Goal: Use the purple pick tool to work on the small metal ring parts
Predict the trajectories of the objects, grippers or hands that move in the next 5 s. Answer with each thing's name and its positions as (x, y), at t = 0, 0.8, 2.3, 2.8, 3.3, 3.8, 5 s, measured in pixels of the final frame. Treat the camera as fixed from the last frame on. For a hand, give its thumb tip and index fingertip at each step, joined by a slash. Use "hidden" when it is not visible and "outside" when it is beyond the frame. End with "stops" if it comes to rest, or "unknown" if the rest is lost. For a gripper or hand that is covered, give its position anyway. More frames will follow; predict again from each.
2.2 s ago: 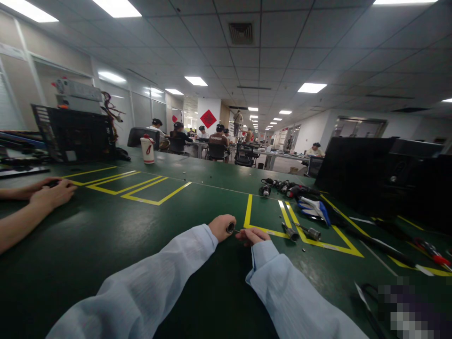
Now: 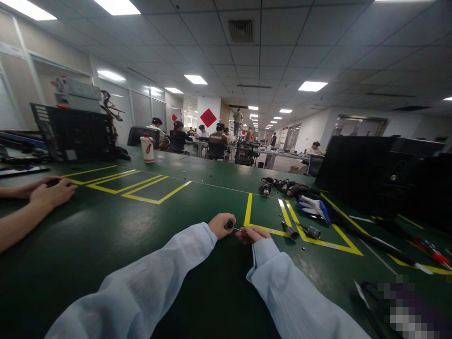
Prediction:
right hand: (244, 227)/(241, 231) (244, 228)/(240, 232) (246, 226)/(241, 230) (244, 228)/(239, 231) (245, 228)/(240, 230) (243, 227)/(239, 229) (233, 238)/(229, 240)

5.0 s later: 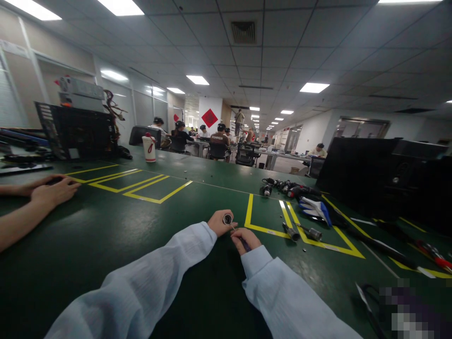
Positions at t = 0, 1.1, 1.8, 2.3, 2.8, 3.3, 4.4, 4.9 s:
purple-handled pick tool: (237, 234) (242, 236) (248, 232) stops
cylindrical metal ring connector: (227, 219) (230, 221) (232, 228) stops
left hand: (237, 226)/(231, 224) (237, 228)/(233, 221) (238, 237)/(238, 231) (241, 240)/(235, 235) (243, 239)/(236, 237) (239, 239)/(236, 237) stops
right hand: (234, 238)/(230, 240) (236, 234)/(233, 237) (245, 228)/(241, 234) (250, 226)/(246, 237) (245, 228)/(242, 237) (251, 226)/(247, 238) (247, 227)/(240, 238) (249, 227)/(243, 238)

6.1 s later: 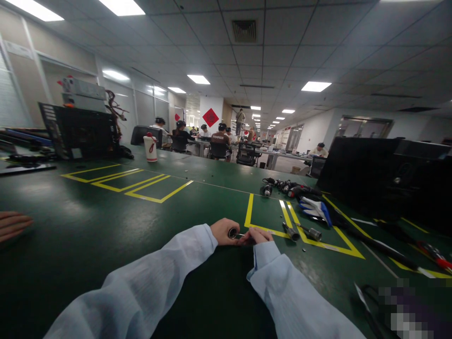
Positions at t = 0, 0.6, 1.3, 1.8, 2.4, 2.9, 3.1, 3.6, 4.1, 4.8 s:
purple-handled pick tool: (246, 236) (247, 237) (248, 237) (250, 234) (274, 232) (262, 231) (253, 235) (268, 251) (258, 285) (239, 235)
left hand: (241, 246)/(235, 238) (242, 248)/(236, 238) (243, 248)/(236, 240) (243, 248)/(237, 239) (247, 256)/(239, 248) (240, 242)/(231, 241) (236, 246)/(229, 241) (243, 262)/(238, 251) (235, 243)/(226, 240) (223, 236)/(215, 235)
right hand: (247, 227)/(246, 238) (251, 228)/(252, 238) (249, 227)/(252, 237) (255, 225)/(254, 236) (271, 221)/(274, 230) (262, 222)/(262, 229) (247, 233)/(245, 234) (258, 254)/(259, 254) (245, 302)/(247, 281) (228, 233)/(229, 231)

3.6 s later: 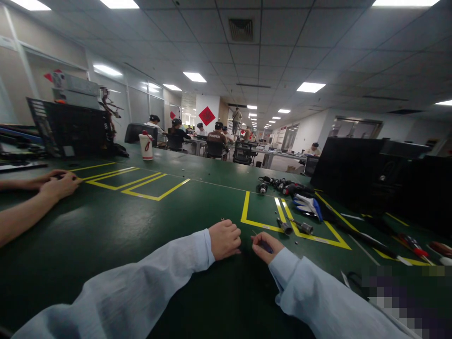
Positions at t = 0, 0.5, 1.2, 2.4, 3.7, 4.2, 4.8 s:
purple-handled pick tool: (263, 244) (254, 275) (236, 230) (257, 235) (259, 233) (256, 233) (265, 231)
left hand: (240, 254)/(235, 244) (232, 237)/(223, 235) (221, 231)/(213, 231) (217, 232)/(215, 231) (225, 244)/(239, 238) (228, 229)/(228, 217) (230, 237)/(229, 224)
right hand: (254, 247)/(254, 246) (242, 290)/(244, 272) (226, 228)/(226, 226) (250, 225)/(249, 239) (250, 223)/(251, 237) (245, 229)/(246, 242) (260, 220)/(257, 231)

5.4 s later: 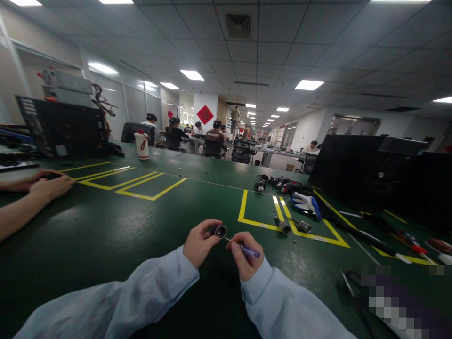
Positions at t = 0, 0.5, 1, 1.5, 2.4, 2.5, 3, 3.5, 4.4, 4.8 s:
purple-handled pick tool: (245, 249) (238, 256) (244, 249) (252, 237) (250, 237) (250, 237) (243, 241) (242, 248) (239, 252) (239, 250)
right hand: (234, 244)/(231, 248) (229, 252)/(225, 257) (234, 242)/(231, 251) (242, 235)/(245, 246) (237, 234)/(240, 249) (236, 235)/(239, 250) (233, 239)/(236, 254) (233, 243)/(228, 249) (230, 246)/(226, 251) (230, 246)/(226, 249)

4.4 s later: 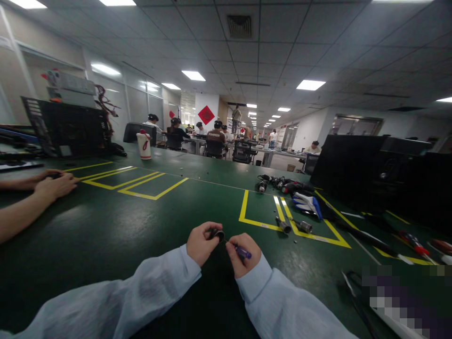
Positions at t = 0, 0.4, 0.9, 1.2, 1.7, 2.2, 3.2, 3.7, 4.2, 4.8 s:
purple-handled pick tool: (240, 250) (240, 249) (240, 251) (237, 252) (235, 257) (247, 244) (252, 234) (250, 242) (242, 246) (241, 248)
right hand: (231, 245)/(227, 250) (231, 244)/(227, 248) (232, 246)/(227, 250) (229, 247)/(225, 250) (225, 253)/(222, 253) (237, 238)/(233, 245) (246, 223)/(245, 235) (241, 235)/(238, 239) (232, 242)/(228, 244) (232, 244)/(227, 247)

